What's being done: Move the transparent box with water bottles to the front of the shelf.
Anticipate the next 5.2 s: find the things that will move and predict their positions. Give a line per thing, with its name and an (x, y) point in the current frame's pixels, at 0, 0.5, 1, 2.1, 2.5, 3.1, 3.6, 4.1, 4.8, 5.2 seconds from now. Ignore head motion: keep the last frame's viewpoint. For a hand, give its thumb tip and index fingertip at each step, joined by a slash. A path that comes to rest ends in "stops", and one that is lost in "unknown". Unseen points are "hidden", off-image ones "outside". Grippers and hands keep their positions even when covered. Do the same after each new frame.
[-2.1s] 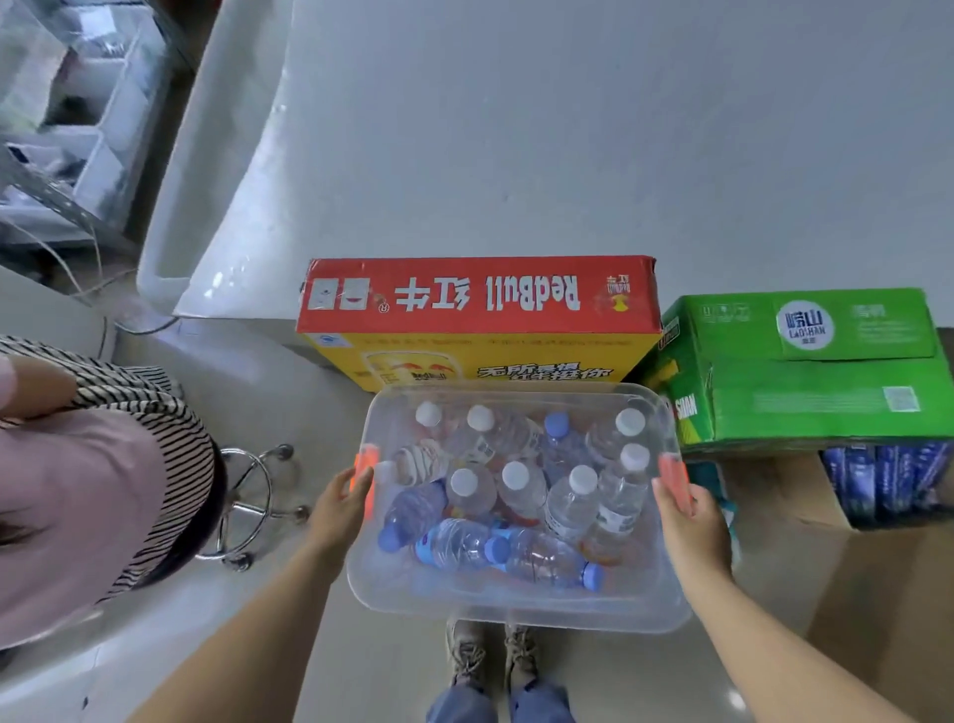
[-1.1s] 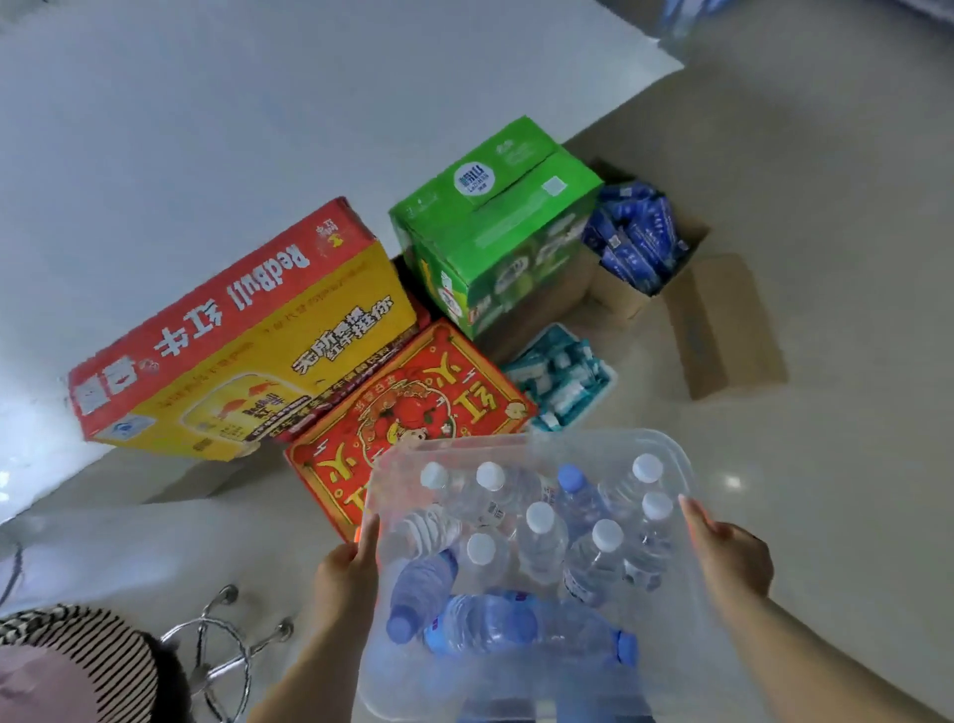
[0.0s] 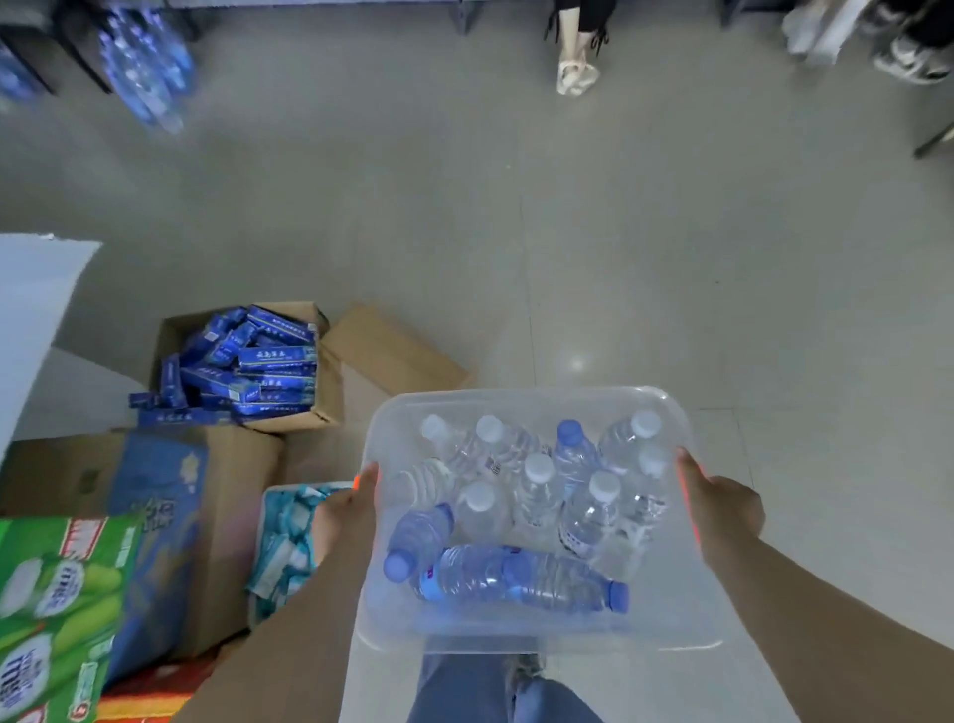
transparent plastic box with orange latches: (534, 522) (533, 305) (548, 138) outside outside outside outside outside outside outside
blue-capped water bottle: (419, 540) (428, 313) (468, 160) outside outside outside outside outside outside outside
blue-capped water bottle: (574, 455) (571, 245) (575, 81) outside outside outside outside outside outside outside
blue-capped water bottle: (474, 574) (474, 346) (510, 183) outside outside outside outside outside outside outside
blue-capped water bottle: (565, 584) (554, 360) (576, 183) outside outside outside outside outside outside outside
white-capped water bottle: (481, 510) (484, 297) (511, 146) outside outside outside outside outside outside outside
white-capped water bottle: (589, 516) (580, 302) (588, 131) outside outside outside outside outside outside outside
left hand: (373, 454)/(376, 496) (393, 230)/(390, 284) (429, 101)/(437, 133) outside outside outside outside outside outside outside
right hand: (683, 448)/(696, 512) (669, 257)/(675, 312) (653, 92)/(667, 127) outside outside outside outside outside outside outside

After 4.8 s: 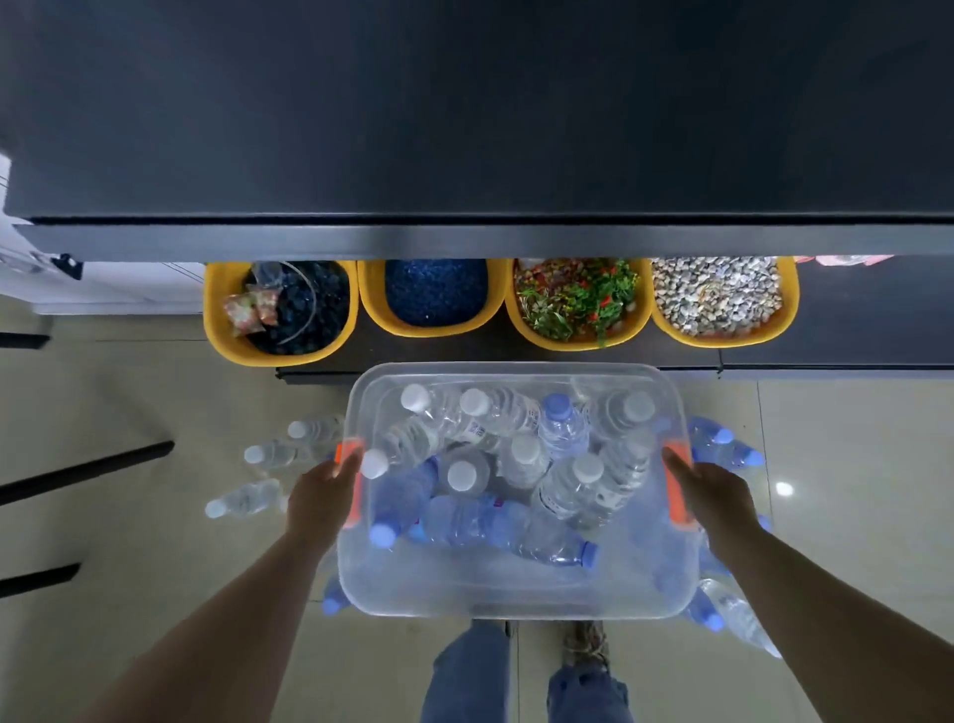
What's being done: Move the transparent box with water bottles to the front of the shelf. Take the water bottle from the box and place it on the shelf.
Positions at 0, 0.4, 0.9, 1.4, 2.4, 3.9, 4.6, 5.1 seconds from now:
transparent plastic box with orange latches: (516, 492) (514, 491) (524, 464) (524, 465) (522, 465) (522, 465) hidden hidden
blue-capped water bottle: (400, 499) (401, 511) (415, 480) (417, 480) (416, 485) hidden hidden hidden
blue-capped water bottle: (562, 426) (560, 429) (572, 399) (575, 397) (561, 403) hidden hidden hidden
blue-capped water bottle: (543, 537) (540, 537) (548, 513) (547, 510) (555, 510) (555, 510) hidden hidden
white-capped water bottle: (464, 471) (457, 478) (471, 448) (468, 451) (470, 452) (470, 452) hidden hidden
white-capped water bottle: (568, 486) (568, 484) (580, 459) (579, 457) (574, 461) (574, 461) hidden hidden
left hand: (354, 437)/(355, 475) (358, 446)/(348, 493) (362, 419)/(356, 468) (375, 439)/(368, 457) (433, 515)/(392, 474) unknown
right hand: (667, 446)/(671, 490) (657, 447)/(669, 488) (673, 418)/(685, 462) (657, 432)/(677, 456) (541, 404)/(561, 358) unknown

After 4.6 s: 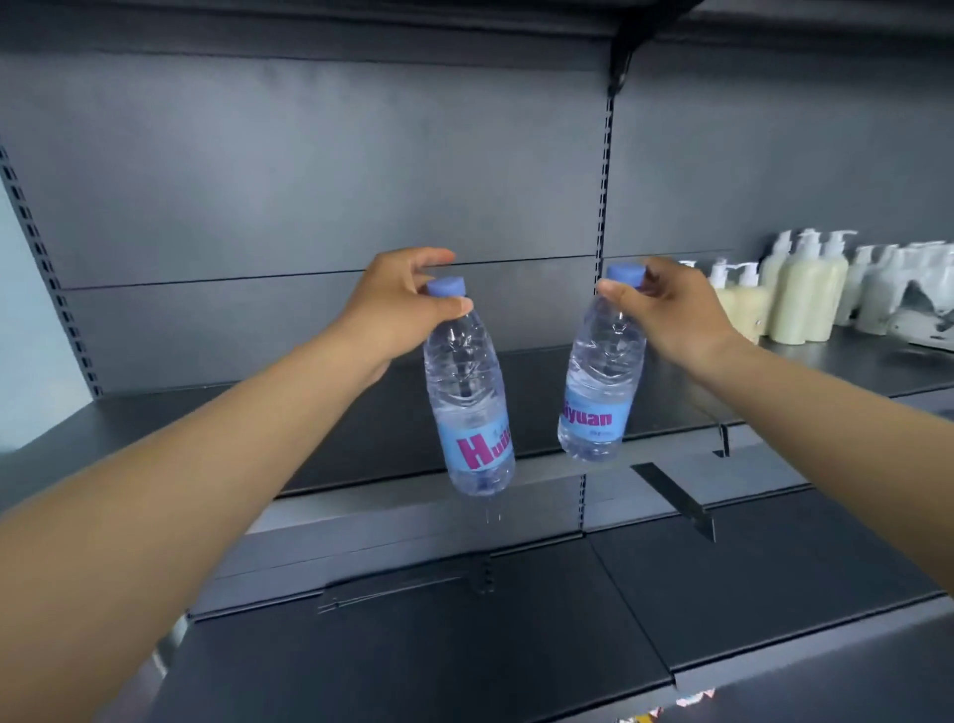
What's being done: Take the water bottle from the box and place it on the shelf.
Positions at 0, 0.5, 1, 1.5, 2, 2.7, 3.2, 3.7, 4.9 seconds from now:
blue-capped water bottle: (467, 395) (528, 320) (536, 310) (539, 302) (540, 299) (539, 299) (543, 297) (540, 311) (540, 311)
blue-capped water bottle: (604, 368) (579, 317) (573, 310) (582, 306) (585, 300) (581, 299) (585, 296) (590, 307) (590, 307)
left hand: (468, 305)/(458, 257) (530, 272)/(524, 241) (546, 328)/(527, 283) (541, 320)/(529, 287) (541, 315)/(531, 295) (539, 312)/(527, 293) (534, 323)/(511, 290) (479, 432)/(472, 355) outside
right hand: (597, 280)/(628, 298) (569, 266)/(572, 269) (564, 321)/(569, 277) (569, 331)/(576, 303) (581, 324)/(588, 306) (584, 320)/(580, 307) (592, 325)/(597, 304) (596, 416)/(603, 356) outside

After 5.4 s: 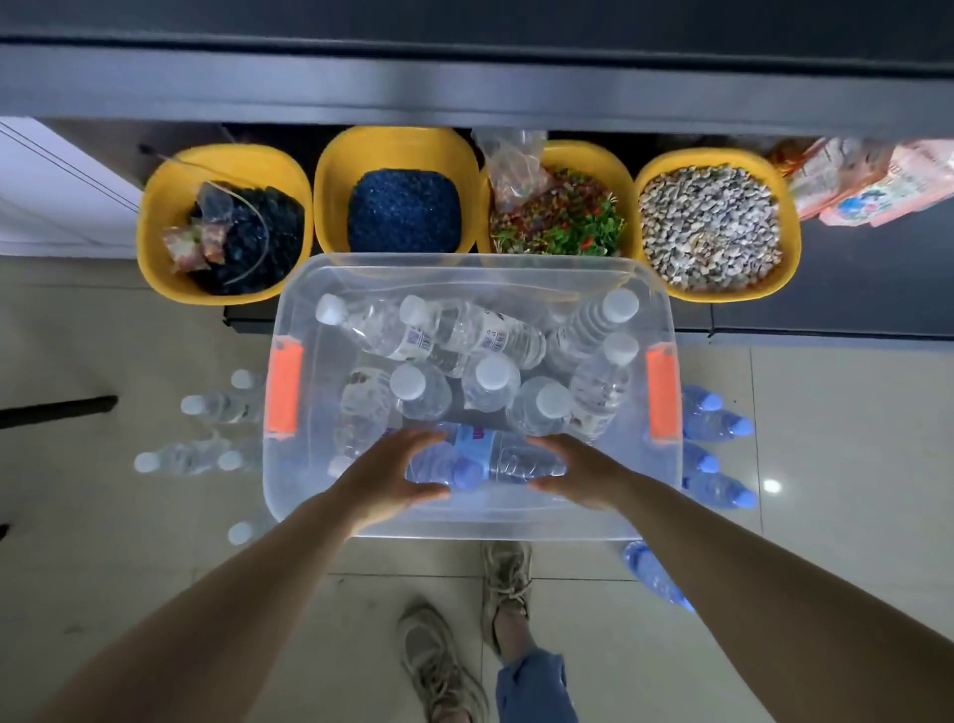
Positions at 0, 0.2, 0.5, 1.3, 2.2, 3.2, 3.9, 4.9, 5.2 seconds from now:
blue-capped water bottle: (441, 465) (441, 465) (441, 465) (439, 470) (411, 458) hidden hidden hidden hidden
blue-capped water bottle: (514, 456) (514, 456) (514, 456) (504, 459) (534, 458) hidden hidden hidden hidden
left hand: (448, 490)/(445, 431) (454, 488)/(456, 426) (451, 489)/(462, 442) (437, 490)/(460, 444) (426, 440)/(428, 391) unknown
right hand: (538, 480)/(529, 437) (527, 476)/(521, 433) (516, 479)/(512, 426) (511, 482)/(520, 434) (543, 456)/(563, 405) unknown

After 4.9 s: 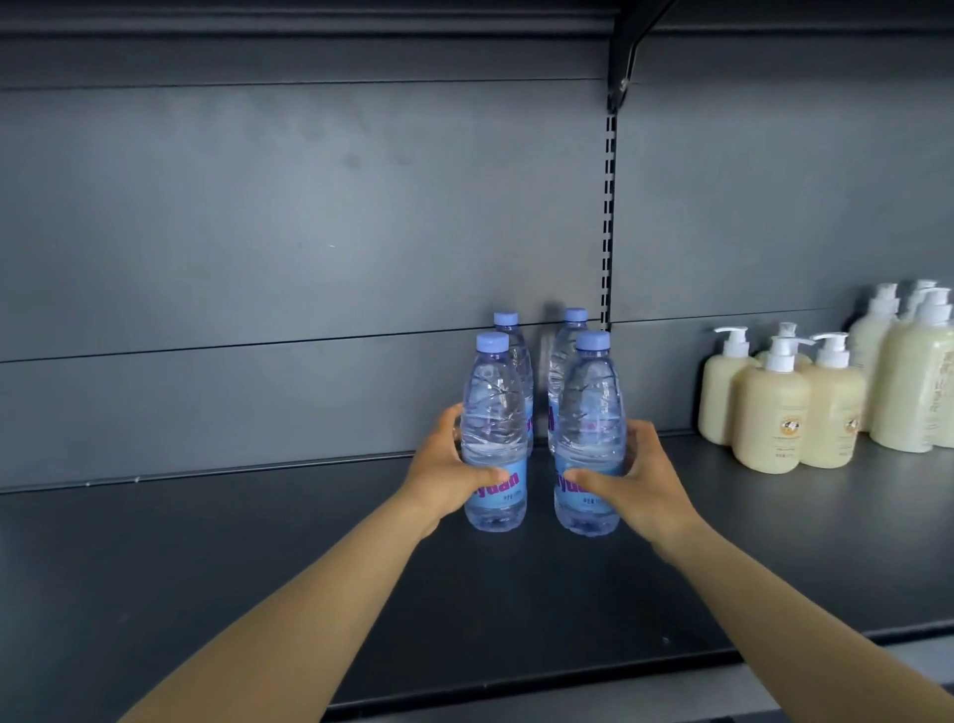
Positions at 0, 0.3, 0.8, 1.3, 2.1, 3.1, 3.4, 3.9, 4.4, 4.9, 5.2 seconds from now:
blue-capped water bottle: (493, 437) (505, 418) (512, 409) stops
blue-capped water bottle: (590, 440) (590, 416) (589, 407) (589, 406) (577, 416) stops
left hand: (509, 474)/(487, 413) (523, 452)/(493, 399) (529, 441)/(499, 406) (532, 441)/(502, 408) (388, 582)/(379, 464) outside outside outside outside outside unknown
right hand: (566, 476)/(603, 428) (576, 449)/(594, 409) (584, 444)/(598, 402) (585, 445)/(597, 403) (547, 578)/(568, 484) outside outside outside outside outside unknown

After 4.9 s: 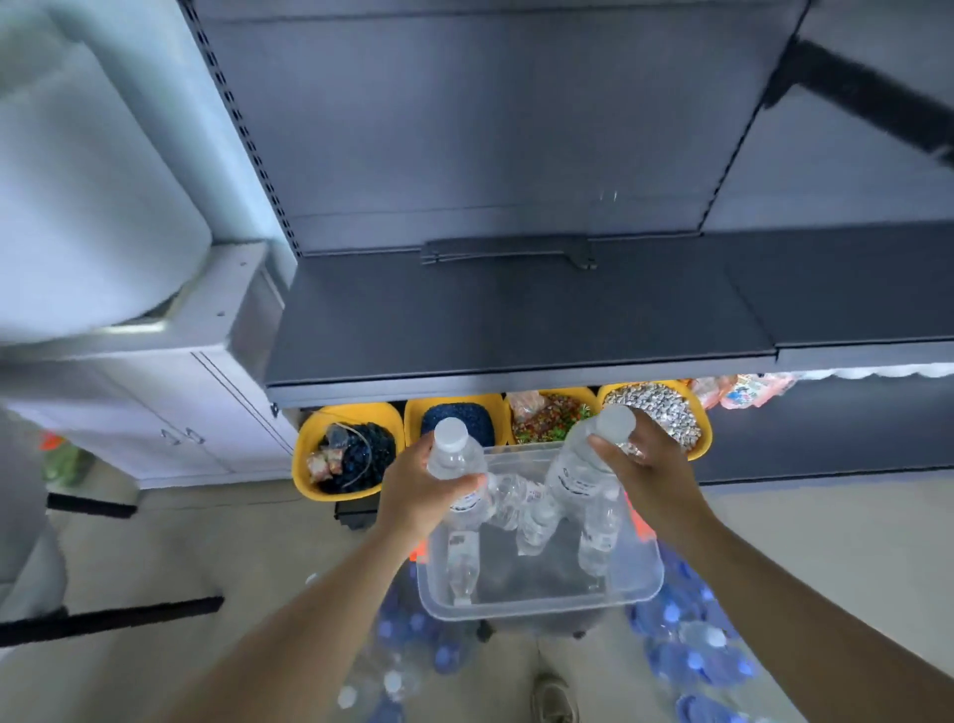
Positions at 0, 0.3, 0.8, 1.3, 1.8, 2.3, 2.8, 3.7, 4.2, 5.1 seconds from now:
white-capped water bottle: (459, 476) (386, 325) hidden outside outside outside outside outside outside hidden
white-capped water bottle: (586, 459) (594, 284) hidden outside outside outside outside outside outside hidden
left hand: (485, 478)/(462, 445) (439, 317)/(409, 274) unknown
right hand: (592, 440)/(595, 422) (602, 191)/(601, 175) unknown

